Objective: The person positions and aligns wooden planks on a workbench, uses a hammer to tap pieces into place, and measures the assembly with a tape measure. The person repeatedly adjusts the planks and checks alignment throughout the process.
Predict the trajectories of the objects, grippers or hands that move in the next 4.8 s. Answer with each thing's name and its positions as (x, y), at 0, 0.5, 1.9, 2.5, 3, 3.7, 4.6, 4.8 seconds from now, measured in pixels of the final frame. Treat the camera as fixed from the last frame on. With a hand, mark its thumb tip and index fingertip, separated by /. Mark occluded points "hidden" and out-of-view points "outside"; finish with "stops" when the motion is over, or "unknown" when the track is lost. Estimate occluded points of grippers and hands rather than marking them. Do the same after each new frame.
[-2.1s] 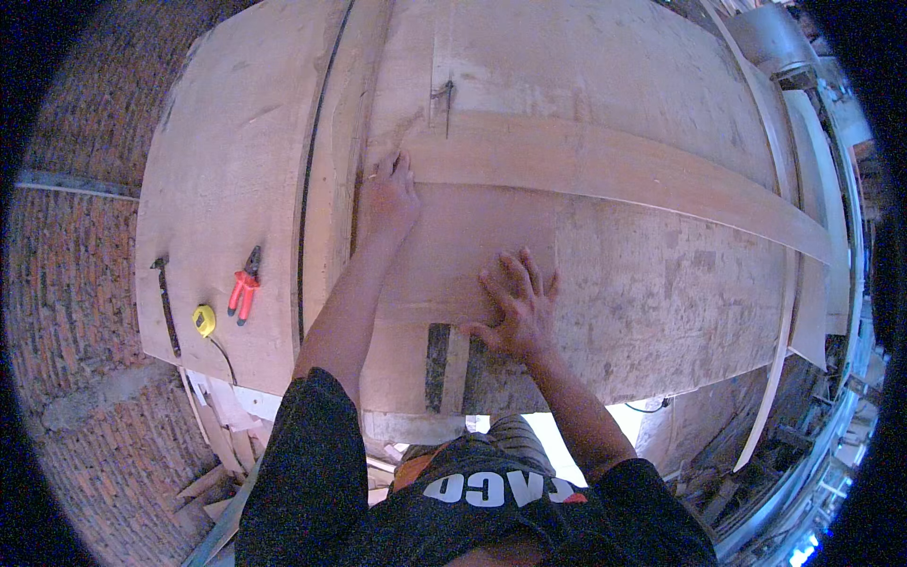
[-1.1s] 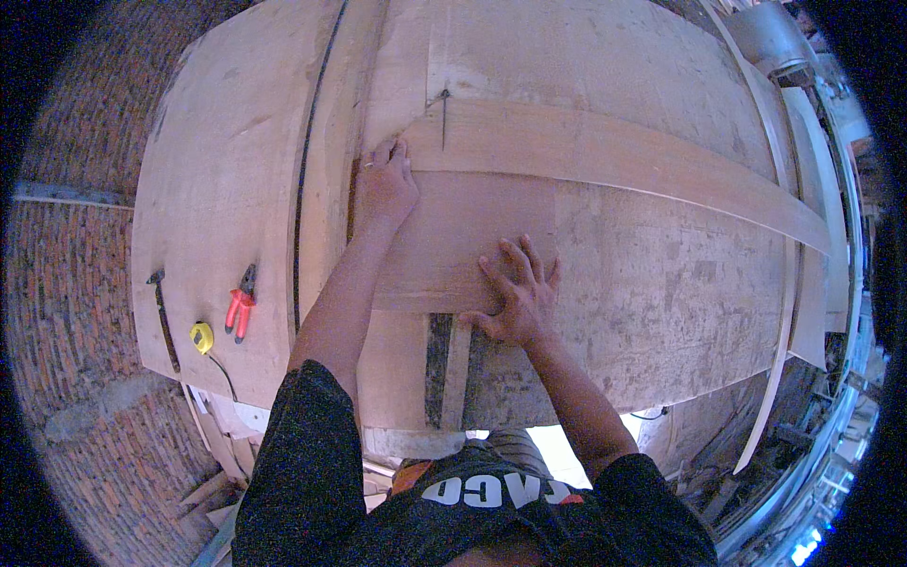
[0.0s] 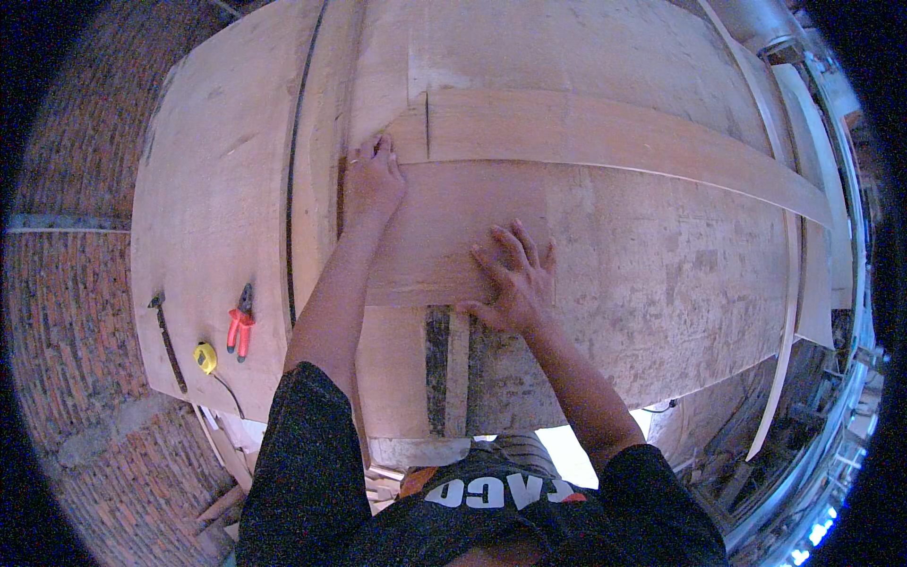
wide tan plywood plank: (624, 136) (626, 133) (668, 135) stops
reddish-brown rectangular board: (451, 231) (450, 230) (453, 292) (453, 355) (458, 362) (451, 360) stops
small triangular plywood offcut: (410, 133) (409, 133) (404, 189) (413, 243) (454, 264) (444, 248) hidden hidden
left hand: (391, 156)/(384, 137) (390, 152)/(383, 134) (386, 213)/(378, 194) (394, 266)/(374, 241) (432, 291)/(409, 280) (460, 281)/(419, 260) (389, 529)/(354, 540) (404, 513)/(396, 517)
right hand: (465, 306)/(480, 251) (464, 303)/(480, 248) (463, 359)/(475, 308) (465, 420)/(480, 372) (468, 411)/(478, 370) (590, 442)/(602, 417) (546, 411)/(550, 402) (544, 413)/(549, 400)

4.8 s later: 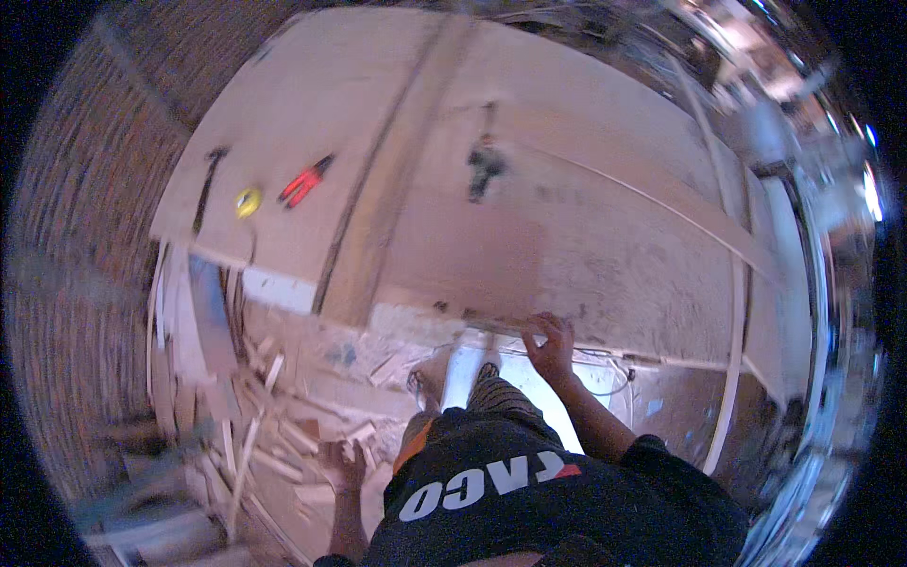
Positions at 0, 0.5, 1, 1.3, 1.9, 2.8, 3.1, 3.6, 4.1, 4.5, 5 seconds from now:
wide tan plywood plank: (652, 184) (652, 184) (659, 196) (666, 199) (646, 289) (635, 356) (632, 355) (691, 367) (644, 550) outside outside
left hand: (354, 444)/(344, 445) (488, 332)/(485, 308) (489, 335)/(482, 293) (487, 340)/(477, 298) (338, 319)/(324, 309) (566, 358)/(538, 346) (569, 380)/(549, 373) (559, 413)/(541, 416) (594, 499)/(580, 490) outside outside
right hand: (527, 333)/(533, 322) (649, 287)/(646, 284) (657, 206)/(649, 207) (670, 210)/(669, 210) (664, 303)/(659, 295) (501, 444)/(487, 435) (513, 471)/(504, 463) (612, 526)/(608, 524) outside outside outside

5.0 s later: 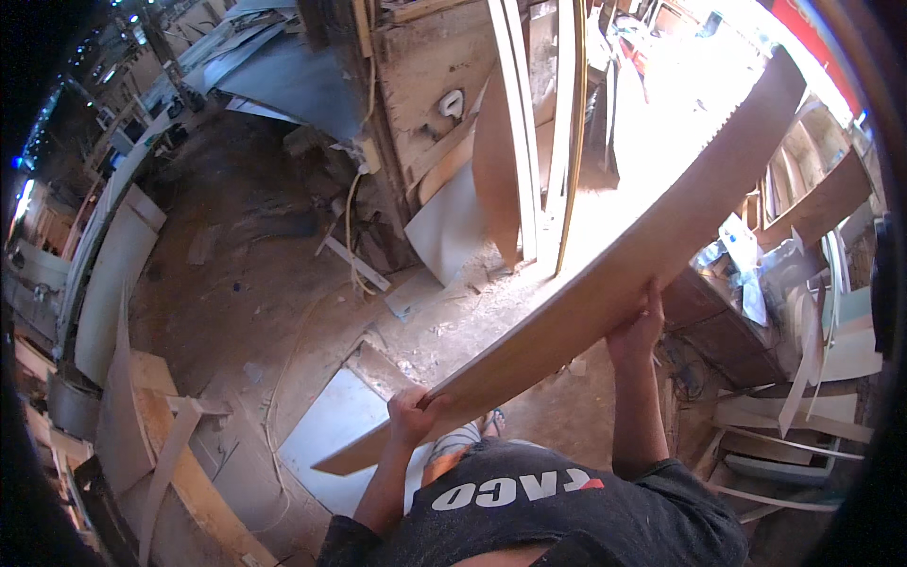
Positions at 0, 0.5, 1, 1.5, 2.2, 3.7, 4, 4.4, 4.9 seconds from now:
wide tan plywood plank: (602, 298) (689, 256) (734, 182) (710, 113) (620, 16) (602, 16) (602, 16) hidden hidden
left hand: (449, 398)/(424, 408) (550, 293)/(532, 291) (488, 299)/(474, 305) (524, 287)/(529, 315) (560, 277)/(564, 296) (587, 288)/(589, 306) (588, 279)/(591, 295) (577, 302)/(585, 311) (553, 401)/(545, 403)
right hand: (659, 280)/(630, 261) (744, 272)/(753, 264) (800, 191)/(796, 191) (755, 120)/(751, 115) (634, 27)/(623, 25) (578, 46)/(569, 55) (605, 186)/(607, 189) (603, 233)/(605, 234) (539, 251)/(536, 244)

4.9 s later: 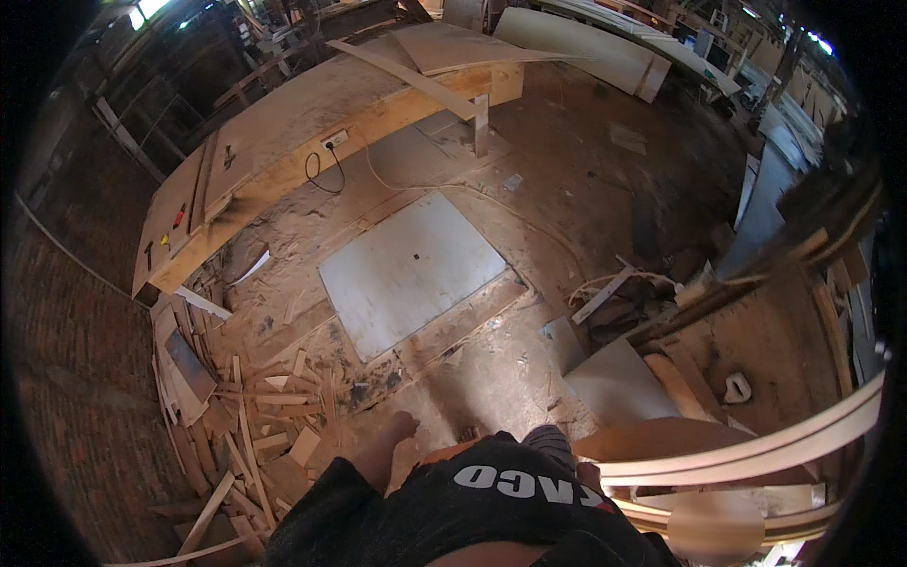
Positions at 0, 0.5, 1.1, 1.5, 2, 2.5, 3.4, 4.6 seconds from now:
narrow pale plywood strip: (414, 77) (414, 77) (414, 77) (414, 77) (401, 64) (410, 59) (410, 63) (406, 43)
left hand: (410, 436)/(411, 429) (407, 416)/(405, 418) (406, 309)/(404, 313) (361, 234)/(362, 241) (396, 261)/(395, 266) (388, 220)/(388, 228) (426, 105)/(429, 109) (441, 96)/(448, 106)
right hand: (565, 471)/(573, 471) (569, 381)/(574, 379) (512, 209)/(515, 209) (528, 174)/(528, 181) (454, 106)/(458, 113) (461, 102)/(466, 104) (532, 144)/(543, 151) (455, 83)/(450, 72)

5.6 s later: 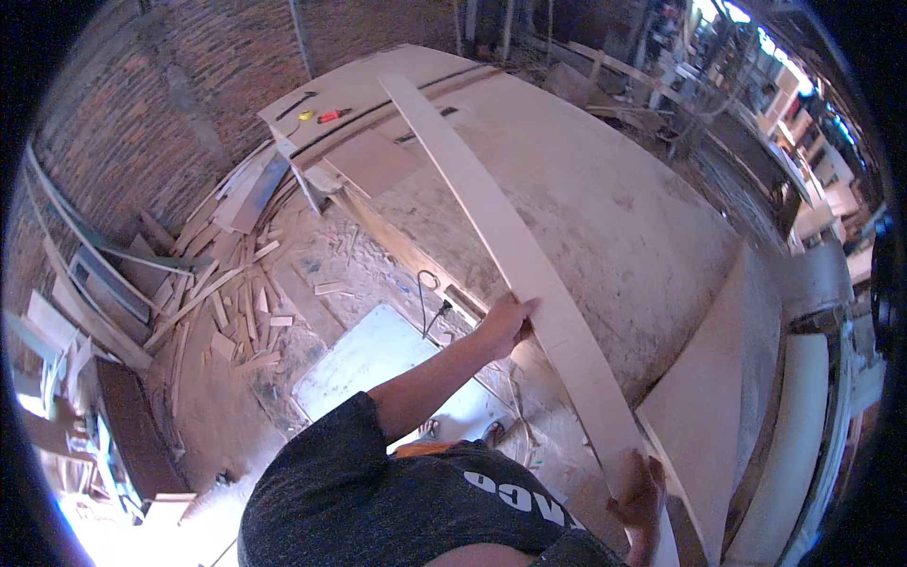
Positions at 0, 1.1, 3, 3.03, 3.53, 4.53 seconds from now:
narrow pale plywood strip: (546, 305) (569, 270) (493, 200) (493, 200) (493, 200) (500, 208)
left hand: (540, 297)/(542, 297) (372, 464)/(359, 473) (296, 180)/(297, 180) (302, 171)/(303, 170) (380, 121)/(385, 119) (388, 136)/(397, 133)
right hand: (604, 502)/(637, 455) (662, 378)/(668, 330) (364, 210)/(395, 192) (365, 209)/(397, 193) (366, 206)/(399, 193) (488, 240)/(495, 241)

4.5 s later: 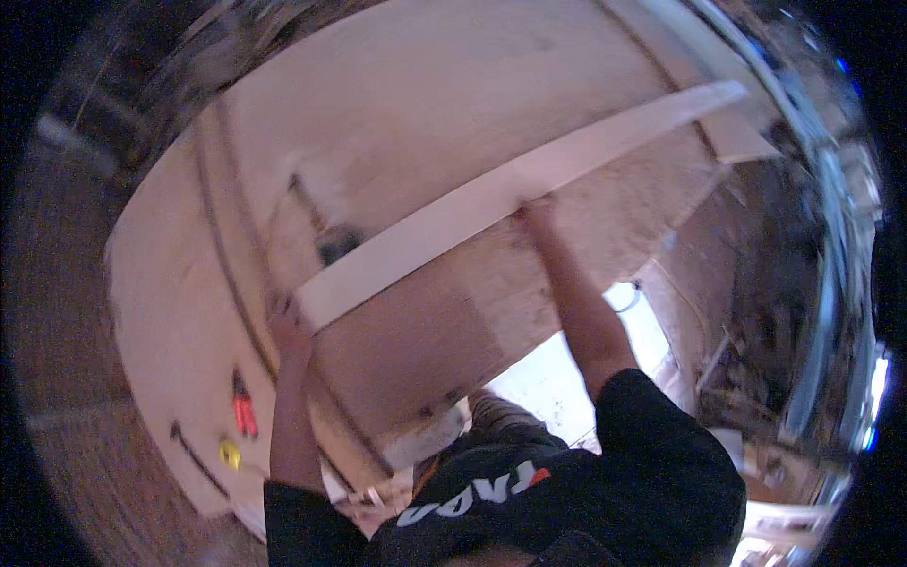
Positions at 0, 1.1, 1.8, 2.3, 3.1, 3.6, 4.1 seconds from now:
narrow pale plywood strip: (531, 176) (493, 183) (476, 201) (476, 200) (481, 195) stops
left hand: (295, 321)/(290, 302) (326, 335)/(303, 289) (324, 331)/(305, 289) (313, 320)/(303, 290) (325, 334)/(303, 296) (329, 327)/(307, 293) (324, 305)/(308, 287)
right hand: (508, 209)/(509, 201) (535, 174)/(538, 171) (523, 228)/(530, 207) (470, 337)/(466, 305) (475, 380)/(469, 326) (478, 381)/(471, 326) (448, 402)/(444, 343)

